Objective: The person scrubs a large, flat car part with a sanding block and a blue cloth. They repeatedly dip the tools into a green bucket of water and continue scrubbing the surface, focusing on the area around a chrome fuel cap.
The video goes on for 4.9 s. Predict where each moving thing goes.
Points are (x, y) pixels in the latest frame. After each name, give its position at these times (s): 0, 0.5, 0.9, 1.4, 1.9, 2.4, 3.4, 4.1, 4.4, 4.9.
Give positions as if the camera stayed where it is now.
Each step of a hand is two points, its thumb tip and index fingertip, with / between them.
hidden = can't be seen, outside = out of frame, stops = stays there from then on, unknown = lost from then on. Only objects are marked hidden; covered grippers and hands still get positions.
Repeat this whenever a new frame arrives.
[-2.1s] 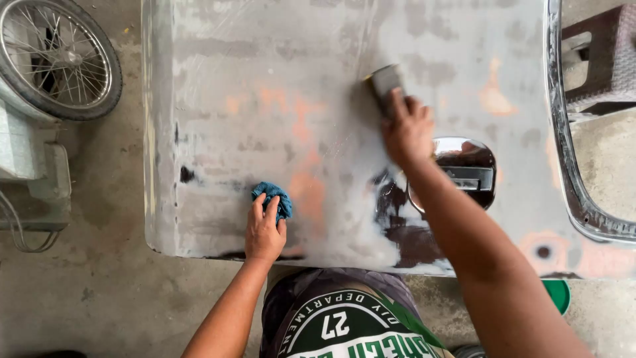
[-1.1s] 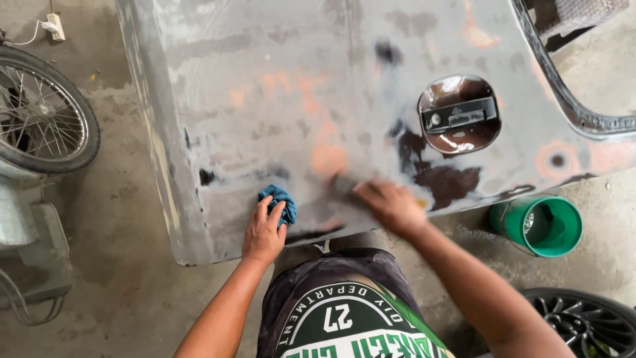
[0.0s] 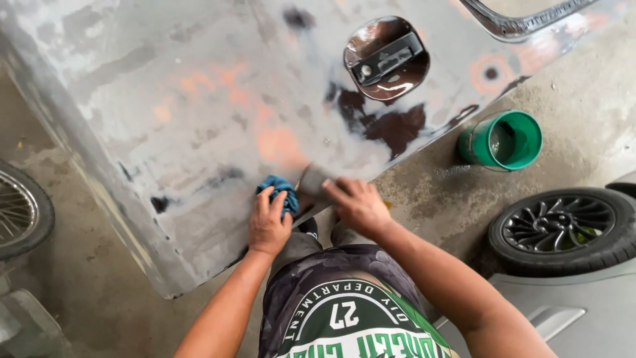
blue cloth: (278, 194) (339, 167) (379, 147) (419, 118) (482, 76) (579, 130) (526, 138) (487, 132) (484, 133) (502, 125)
long gray sanding block: (336, 191) (423, 128) (495, 86) (501, 73) (514, 108) (571, 147) (521, 146) (479, 156) (462, 165) hidden
left hand: (287, 213)/(284, 191) (346, 186)/(345, 164) (387, 167)/(384, 145) (423, 141)/(426, 118) (476, 81)/(478, 74) (579, 143)/(580, 128) (527, 142)/(525, 135) (489, 132)/(485, 130) (485, 131)/(482, 131) (501, 121)/(499, 124)
right hand: (348, 195)/(334, 172) (420, 147)/(423, 118) (477, 104)/(488, 73) (493, 91)/(502, 61) (520, 99)/(514, 89) (585, 144)/(574, 135) (531, 145)/(522, 144) (481, 138)/(484, 135) (464, 142)/(465, 142) (512, 134)/(510, 134)

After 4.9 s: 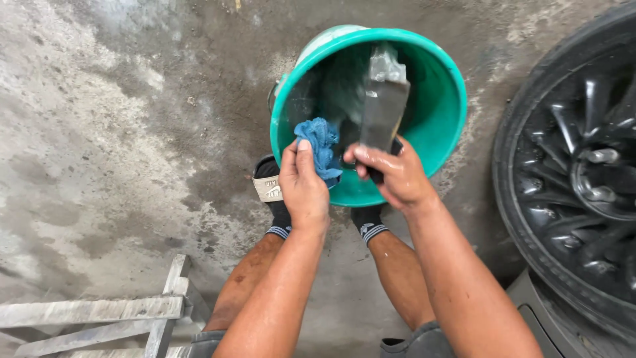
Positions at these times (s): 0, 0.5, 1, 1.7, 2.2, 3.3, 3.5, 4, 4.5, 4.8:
blue cloth: (318, 144) (338, 156) (352, 155) outside hidden hidden hidden hidden hidden hidden
small black sanding block with sandpaper: (382, 114) (372, 167) (370, 161) outside hidden hidden hidden hidden hidden hidden
left hand: (303, 147)/(313, 139) (362, 161)/(361, 154) (367, 161)/(367, 159) outside/(366, 302) unknown
right hand: (358, 153)/(356, 146) (393, 166)/(366, 168) (368, 189)/(386, 167) outside unknown

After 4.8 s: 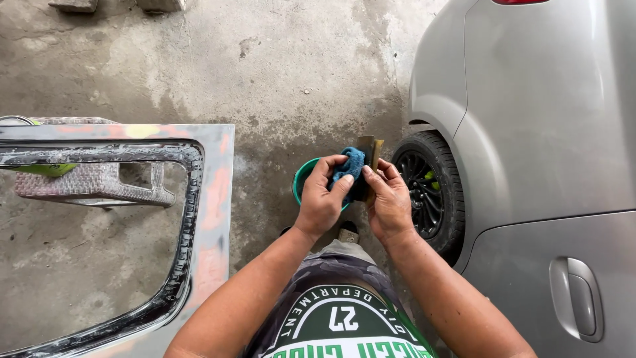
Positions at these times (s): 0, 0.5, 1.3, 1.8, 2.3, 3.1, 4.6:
blue cloth: (347, 167) (275, 231) outside outside outside outside outside
small black sanding block with sandpaper: (369, 164) (322, 200) outside outside outside outside outside
left hand: (351, 180)/(347, 162) (274, 237)/(268, 218) outside outside outside outside outside
right hand: (369, 171)/(371, 160) (325, 195)/(318, 189) (196, 354)/(178, 351) outside outside outside outside

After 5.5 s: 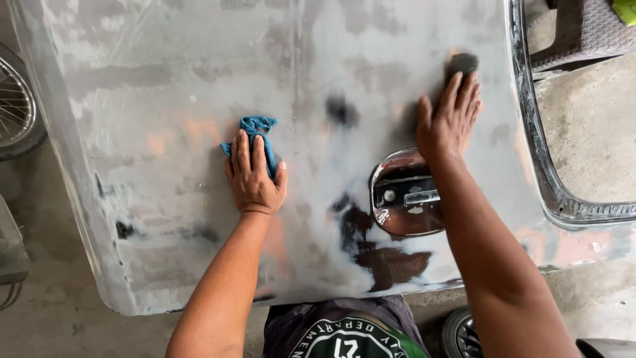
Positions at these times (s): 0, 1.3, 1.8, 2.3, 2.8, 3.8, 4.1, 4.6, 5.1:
small black sanding block with sandpaper: (461, 70) (291, 65) (290, 91) (266, 105) (266, 100) (385, 107) (335, 154) (310, 160) (347, 190)
right hand: (423, 97)/(462, 73) (300, 114)/(295, 77) (317, 113)/(296, 93) (295, 123)/(269, 105) (296, 126)/(276, 101) (382, 154)/(392, 109) (332, 205)/(342, 156) (319, 199)/(320, 161) (352, 201)/(351, 178)

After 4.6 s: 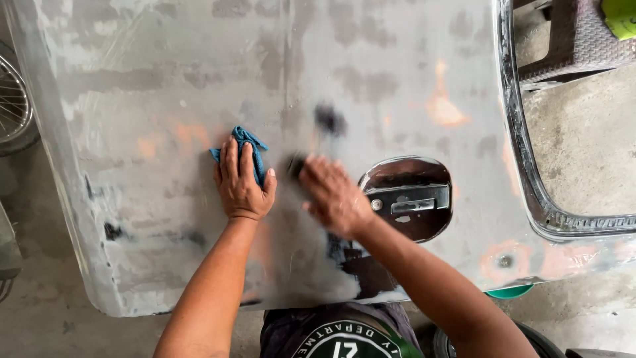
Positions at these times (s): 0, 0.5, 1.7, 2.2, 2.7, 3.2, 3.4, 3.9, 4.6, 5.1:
blue cloth: (243, 149) (243, 150) (242, 150) (240, 150) (241, 151) (238, 149) (239, 150) (239, 149) (423, 90) (234, 218)
small black sanding block with sandpaper: (299, 167) (334, 198) (367, 110) (381, 79) (402, 70) (361, 53) (273, 108) (323, 155) (455, 156) (407, 120)
left hand: (271, 169)/(247, 142) (272, 170)/(247, 143) (272, 170)/(247, 143) (270, 169)/(246, 142) (267, 171)/(247, 143) (264, 171)/(245, 144) (264, 171)/(247, 145) (267, 171)/(246, 143) (424, 150)/(424, 105) (269, 244)/(246, 211)
right hand: (306, 206)/(309, 168) (339, 210)/(338, 186) (380, 122)/(375, 116) (382, 99)/(380, 85) (397, 94)/(398, 73) (363, 76)/(357, 56) (296, 122)/(279, 111) (343, 175)/(333, 164) (448, 174)/(460, 157) (405, 143)/(409, 121)

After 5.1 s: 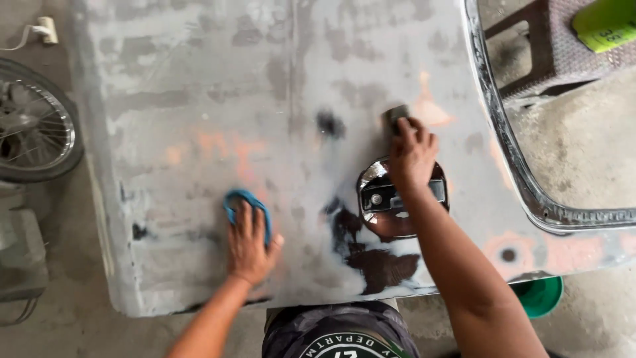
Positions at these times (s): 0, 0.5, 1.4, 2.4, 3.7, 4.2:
blue cloth: (246, 211) (262, 257) (223, 340) (321, 246) (393, 165) (425, 217)
small black sanding block with sandpaper: (397, 119) (345, 205) (228, 275) (216, 267) (311, 153) (306, 161)
left hand: (278, 236)/(257, 207) (280, 287)/(277, 260) (226, 308)/(205, 280) (220, 283)/(215, 267) (302, 168)/(311, 160) (299, 177)/(306, 164)
right hand: (398, 140)/(400, 120) (358, 213)/(344, 198) (235, 274)/(241, 256) (301, 234)/(324, 211) (388, 174)/(397, 165) (441, 230)/(451, 223)

